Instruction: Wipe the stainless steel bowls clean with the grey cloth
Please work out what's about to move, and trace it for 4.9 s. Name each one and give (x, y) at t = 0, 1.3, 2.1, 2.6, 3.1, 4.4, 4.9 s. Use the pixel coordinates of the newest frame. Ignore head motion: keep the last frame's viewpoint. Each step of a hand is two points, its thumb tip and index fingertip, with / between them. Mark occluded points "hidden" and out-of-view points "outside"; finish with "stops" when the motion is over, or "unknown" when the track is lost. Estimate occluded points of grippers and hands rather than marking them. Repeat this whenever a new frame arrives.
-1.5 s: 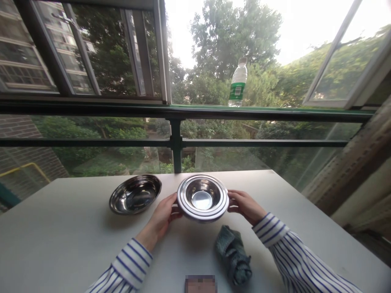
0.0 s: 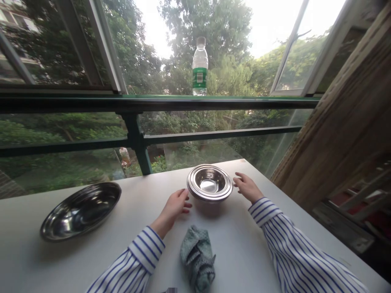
single stainless steel bowl: (81, 211) (81, 211) (87, 211) (85, 212) (99, 221) (135, 232) (127, 239)
grey cloth: (198, 257) (198, 257) (198, 257) (198, 257) (198, 257) (198, 257) (198, 244)
left hand: (189, 190)/(191, 192) (126, 254)/(128, 262) (69, 224)/(75, 222) (74, 226)/(78, 213) (87, 227)/(95, 214) (136, 217)/(142, 211) (137, 216)/(142, 209)
right hand: (231, 176)/(230, 173) (197, 233)/(188, 220) unknown

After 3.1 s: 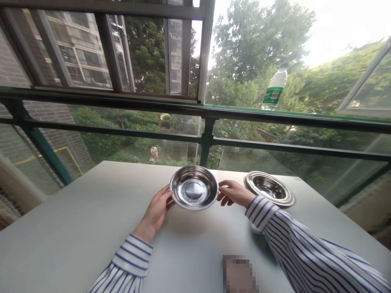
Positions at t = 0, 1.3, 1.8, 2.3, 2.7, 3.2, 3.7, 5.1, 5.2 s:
single stainless steel bowl: (194, 188) (227, 201) (233, 200) stops
grey cloth: (257, 230) (257, 230) (264, 232) (273, 232) (269, 212) (246, 192) (238, 188) (233, 186) (233, 190)
left hand: (175, 191)/(178, 185) (202, 197)/(204, 193) (203, 196)/(205, 192) (198, 194)/(195, 188) (245, 210)/(239, 198) (229, 179)/(228, 179) (226, 177)/(225, 175) (224, 177)/(216, 169) (226, 177)/(220, 171)
right hand: (216, 187)/(215, 188) (246, 206)/(241, 208) (261, 238)/(252, 223) (266, 227)/(260, 225) (264, 210)/(257, 206) (258, 187)/(253, 187) (236, 186)/(231, 171) (236, 180)/(233, 177) (232, 185)/(228, 175)

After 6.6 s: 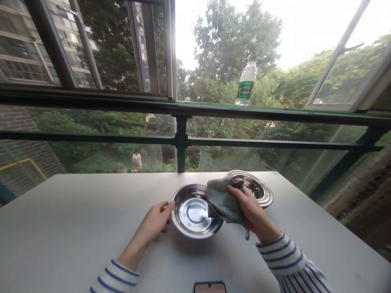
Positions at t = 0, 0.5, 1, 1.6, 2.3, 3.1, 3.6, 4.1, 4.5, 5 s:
single stainless steel bowl: (197, 211) (193, 209) (187, 205) (188, 205) (192, 206) (193, 207) (194, 208) (192, 210) stops
grey cloth: (225, 201) (230, 197) (212, 212) (210, 220) (193, 224) (191, 224) (192, 220) (188, 222) (200, 222) (203, 223)
left hand: (178, 201)/(176, 207) (174, 206)/(172, 197) (171, 209)/(168, 196) (171, 212)/(171, 197) (171, 210)/(175, 198) (172, 208)/(176, 195) stops
right hand: (228, 186)/(225, 184) (232, 195)/(228, 181) (208, 234)/(199, 216) (198, 245)/(192, 228) (185, 248)/(179, 226) (190, 248)/(183, 233) (184, 247)/(179, 226) (183, 247)/(179, 229) (191, 250)/(186, 235) (195, 253)/(187, 239)

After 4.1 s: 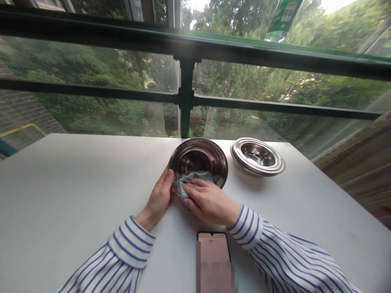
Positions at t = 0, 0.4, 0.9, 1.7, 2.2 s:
grey cloth: (191, 183) (203, 184) (206, 185) (194, 185) (194, 187)
right hand: (186, 203)/(182, 189) (193, 206)/(189, 194) (197, 208)/(190, 197) (190, 206)/(183, 190) (193, 207)/(183, 195)

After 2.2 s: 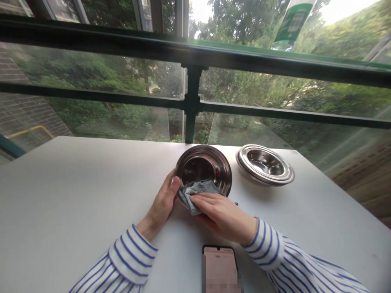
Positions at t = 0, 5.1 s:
right hand: (197, 217)/(187, 203) (190, 222)/(180, 207)

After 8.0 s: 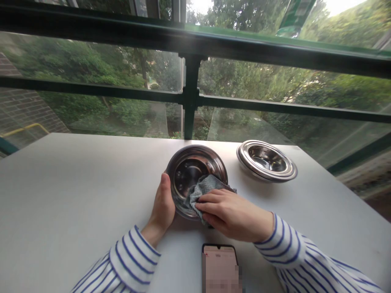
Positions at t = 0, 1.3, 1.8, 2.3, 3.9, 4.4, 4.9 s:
grey cloth: (208, 192) (214, 193) (213, 193) (202, 195) (203, 193) (195, 196) (194, 195)
right hand: (203, 217)/(194, 213) (201, 220)/(189, 206) (201, 222)/(188, 208) (196, 223)/(186, 204) (193, 219)/(182, 201) (192, 222)/(179, 204) (193, 222)/(179, 205)

